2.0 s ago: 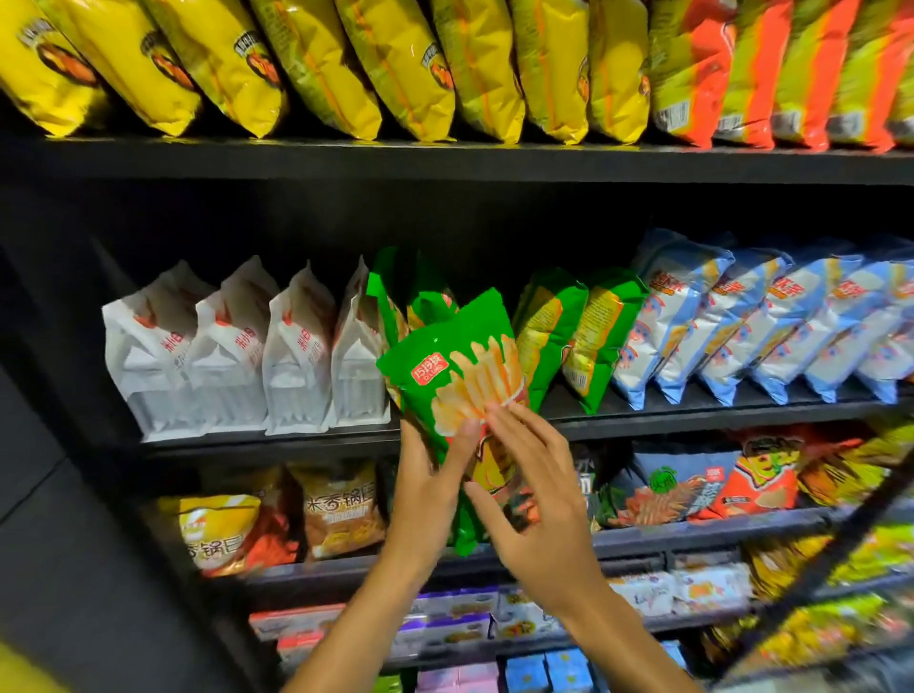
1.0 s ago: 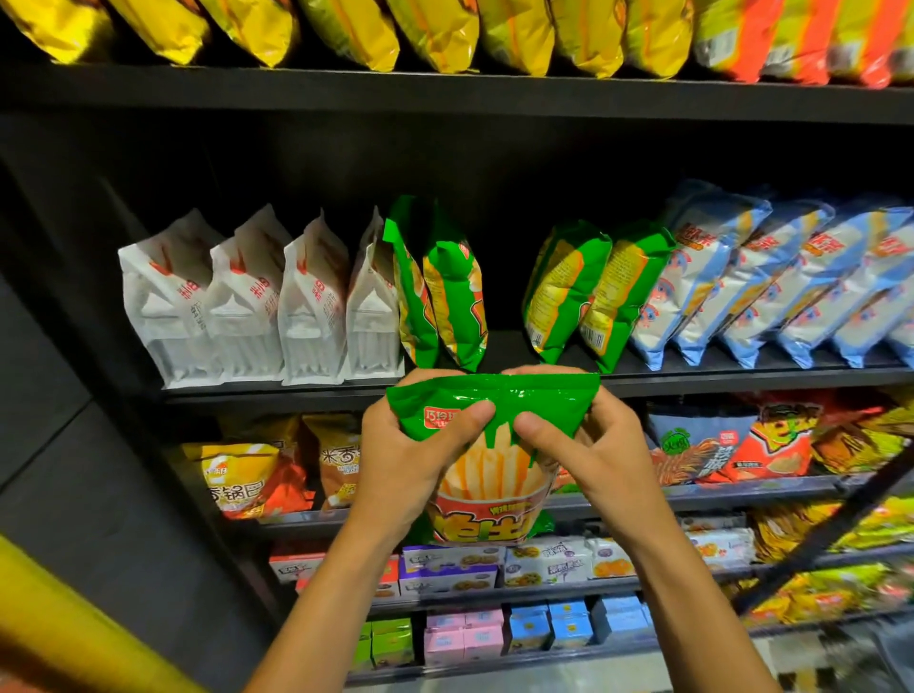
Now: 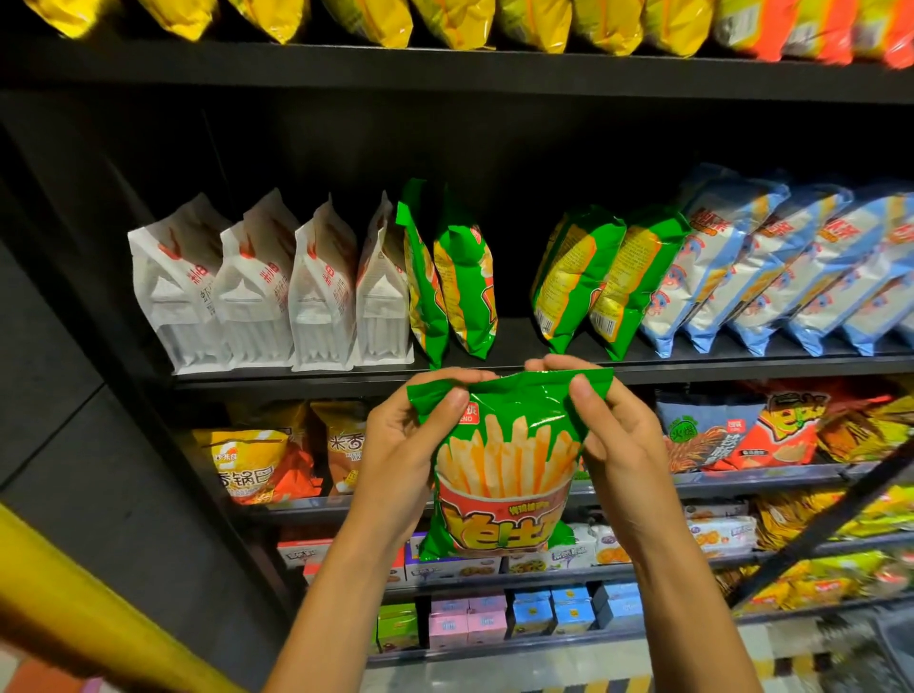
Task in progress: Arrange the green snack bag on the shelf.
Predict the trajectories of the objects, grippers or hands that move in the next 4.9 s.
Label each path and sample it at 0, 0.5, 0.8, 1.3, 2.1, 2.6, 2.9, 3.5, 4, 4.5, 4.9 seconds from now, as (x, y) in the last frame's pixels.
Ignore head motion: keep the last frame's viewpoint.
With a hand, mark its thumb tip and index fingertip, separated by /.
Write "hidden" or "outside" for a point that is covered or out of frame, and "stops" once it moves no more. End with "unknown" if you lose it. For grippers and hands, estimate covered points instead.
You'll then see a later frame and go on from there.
green fries snack bag: (503, 464) (509, 490) (474, 469) (522, 445) (472, 414) (468, 412) (534, 388) (542, 425) (526, 429) (532, 426) (562, 365)
left hand: (464, 391)/(482, 374) (435, 397)/(468, 388) (394, 383)/(423, 375) (503, 516)/(480, 414) (429, 447)/(417, 404) (421, 425)/(419, 397) (438, 426)/(435, 371) (526, 496)/(520, 411) (514, 478)/(479, 391) (492, 472)/(483, 389) (552, 436)/(541, 350)
right hand: (572, 387)/(547, 371) (580, 379)/(549, 391) (527, 421)/(514, 392) (576, 398)/(546, 390) (596, 378)/(535, 371) (554, 412)/(508, 386) (579, 414)/(576, 368) (623, 404)/(600, 369) (580, 453)/(568, 387) (593, 449)/(579, 387) (613, 402)/(612, 338)

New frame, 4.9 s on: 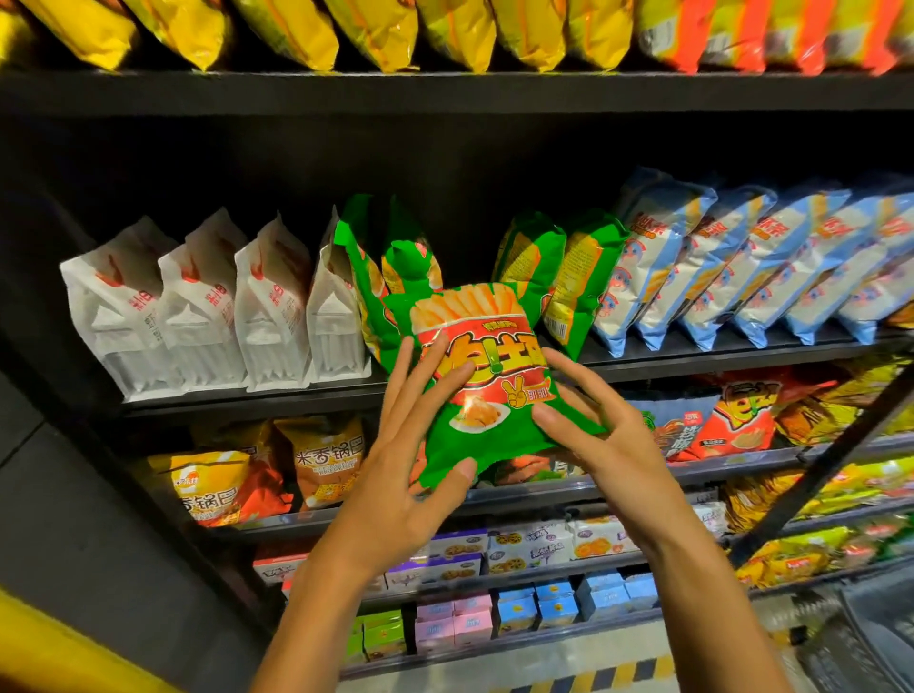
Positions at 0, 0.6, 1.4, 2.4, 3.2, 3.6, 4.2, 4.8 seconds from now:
green fries snack bag: (483, 383) (503, 268) (497, 274) (476, 262) stops
green fries snack bag: (410, 261) (410, 261) (410, 261) (410, 261) (437, 279) (425, 269) (471, 352) (485, 383)
left hand: (480, 450)/(470, 366) (496, 315)/(445, 265) (508, 316)/(464, 255) (389, 316)/(393, 265) (391, 340)/(389, 284) (451, 318)/(427, 271) (450, 335)/(451, 325) (481, 349)/(452, 335)
right hand: (540, 414)/(540, 350) (563, 321)/(566, 259) (516, 302)/(548, 245) (484, 300)/(511, 245) (420, 294)/(475, 242) (419, 345)/(464, 266) (491, 296)/(509, 262) (512, 331)/(515, 309)

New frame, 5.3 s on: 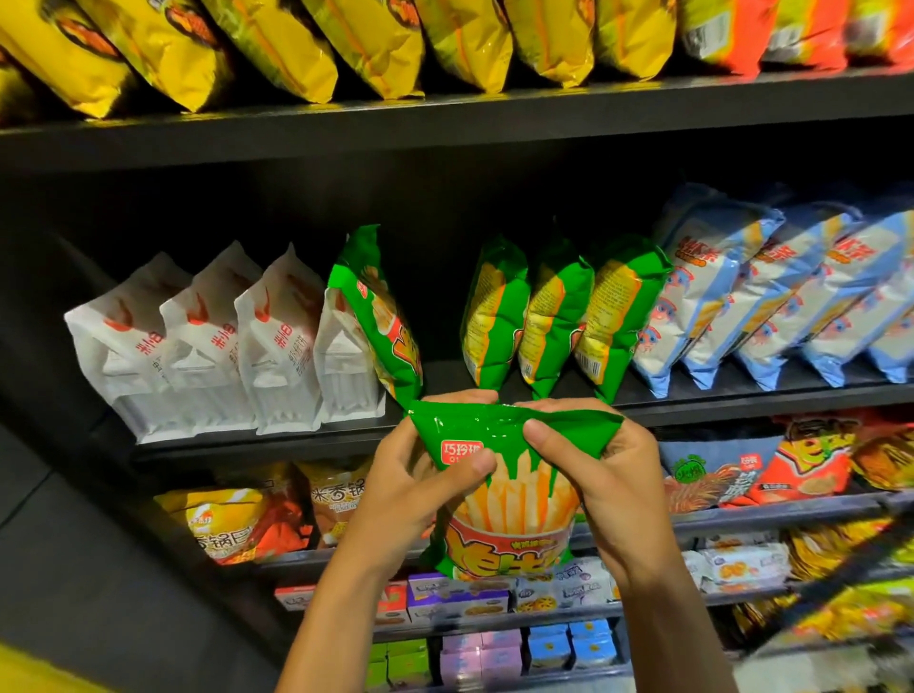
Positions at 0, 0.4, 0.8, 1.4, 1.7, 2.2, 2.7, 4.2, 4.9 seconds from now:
green fries snack bag: (507, 489) (488, 488) (481, 480) (483, 475) (475, 460) (527, 402) (518, 411) (479, 391) (476, 414)
left hand: (491, 450)/(477, 400) (467, 432)/(465, 415) (447, 401)/(444, 396) (405, 383)/(446, 385) (394, 374)/(432, 371) (500, 480)/(479, 386) (487, 493)/(467, 390) (411, 407)/(425, 369) (469, 479)/(440, 382)
right hand: (536, 431)/(533, 414) (520, 431)/(516, 406) (516, 417)/(504, 400) (575, 371)/(509, 392) (558, 371)/(518, 355) (585, 373)/(572, 357) (567, 375)/(551, 365) (493, 421)/(524, 367) (583, 392)/(554, 346)

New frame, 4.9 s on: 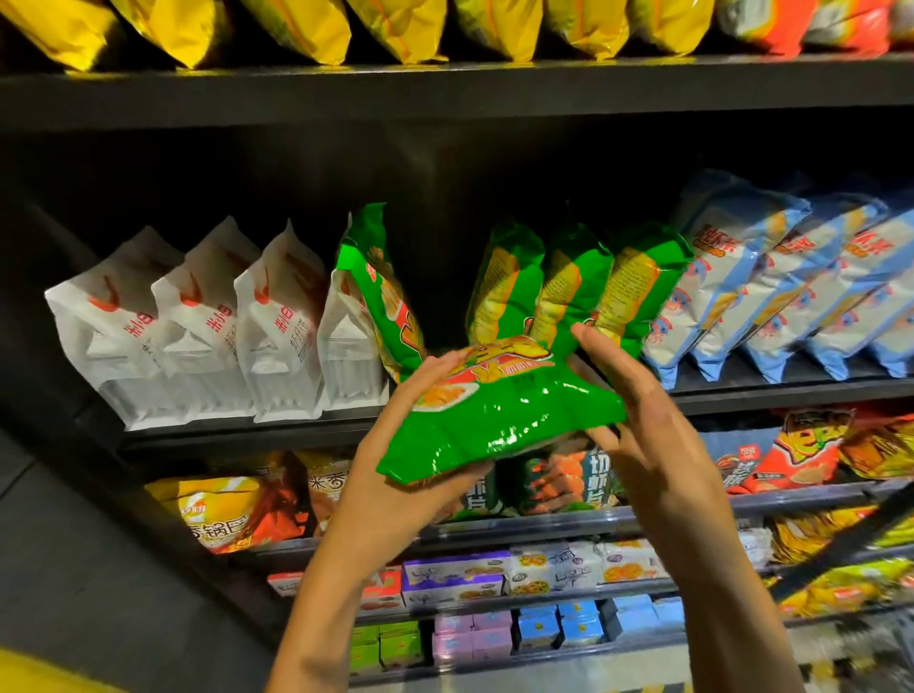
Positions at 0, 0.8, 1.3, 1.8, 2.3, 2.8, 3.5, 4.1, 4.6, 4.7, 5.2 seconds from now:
green fries snack bag: (500, 407) (507, 438) (482, 429) (501, 410) (483, 373) (456, 309) (457, 248) (465, 284) (456, 302) stops
flat green fries snack bag: (381, 296) (381, 296) (381, 296) (381, 296) (381, 296) (381, 296) (381, 296) (381, 296) (381, 296) (381, 296) (341, 273)
left hand: (490, 474)/(459, 372) (495, 474)/(472, 389) (428, 404)/(474, 394) (437, 397)/(476, 366) (471, 416)/(493, 364) (459, 349)/(397, 269) (473, 293)/(404, 234) (473, 342)/(434, 287) (386, 353)/(369, 293) (358, 343)/(337, 285) (358, 359)/(332, 290)
right hand: (617, 387)/(583, 337) (558, 396)/(548, 412) (548, 399)/(524, 391) (622, 375)/(543, 382) (534, 401)/(529, 346) (524, 358)/(529, 287) (490, 313)/(519, 260) (488, 324)/(536, 256) (482, 326)/(513, 253) (427, 347)/(442, 271) (384, 339)/(390, 292)

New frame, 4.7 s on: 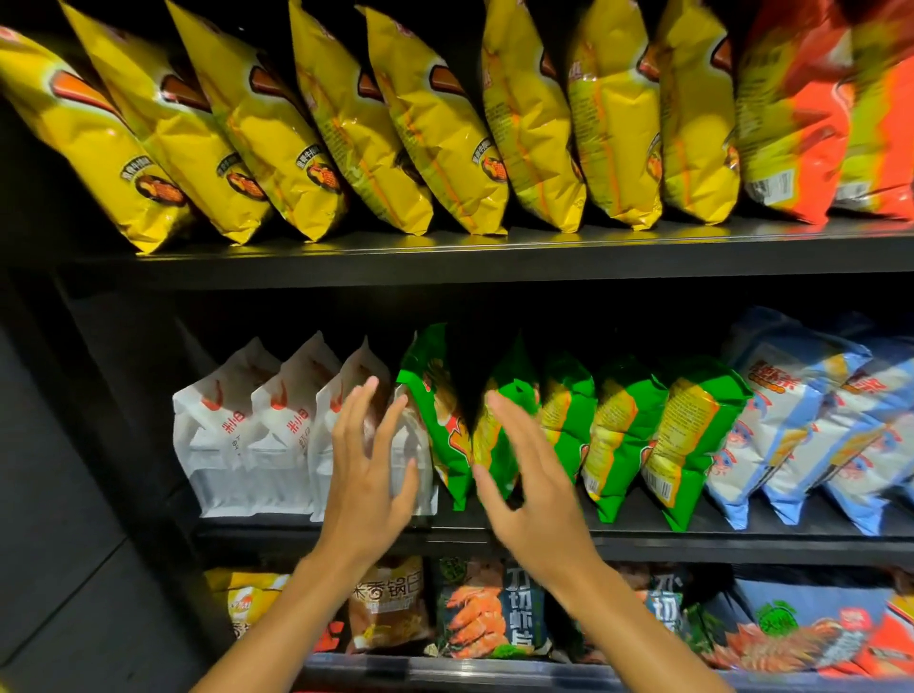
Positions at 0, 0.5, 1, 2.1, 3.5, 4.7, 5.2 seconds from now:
flat green fries snack bag: (437, 414) (401, 404) (373, 478) outside outside outside outside
left hand: (414, 456)/(401, 401) (412, 471)/(396, 406) (465, 520)/(435, 440) (562, 583)/(554, 566) (581, 554)/(590, 555) (566, 535)/(583, 545) (524, 503)/(543, 497)
right hand: (477, 467)/(495, 398) (437, 452)/(447, 408) (473, 533)/(473, 472) (633, 572)/(618, 545) (670, 603)/(656, 513) (632, 575)/(623, 570) (627, 675)/(629, 579)

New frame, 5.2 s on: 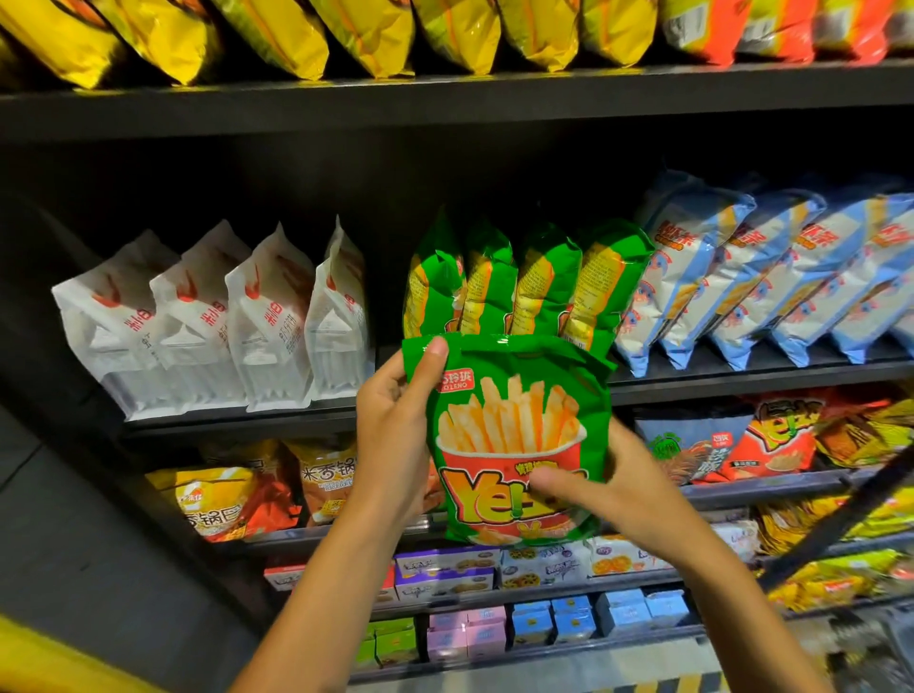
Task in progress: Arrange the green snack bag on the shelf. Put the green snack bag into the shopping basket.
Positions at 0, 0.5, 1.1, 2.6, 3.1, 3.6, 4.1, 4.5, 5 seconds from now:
flat green fries snack bag: (511, 440) (557, 425) (757, 453) outside outside outside outside outside outside
left hand: (442, 350)/(461, 346) (524, 498)/(518, 426) (734, 528)/(704, 447) outside outside outside outside outside outside
right hand: (530, 474)/(537, 407) (582, 428)/(593, 391) (805, 527)/(792, 477) outside outside outside (908, 692)/outside outside outside

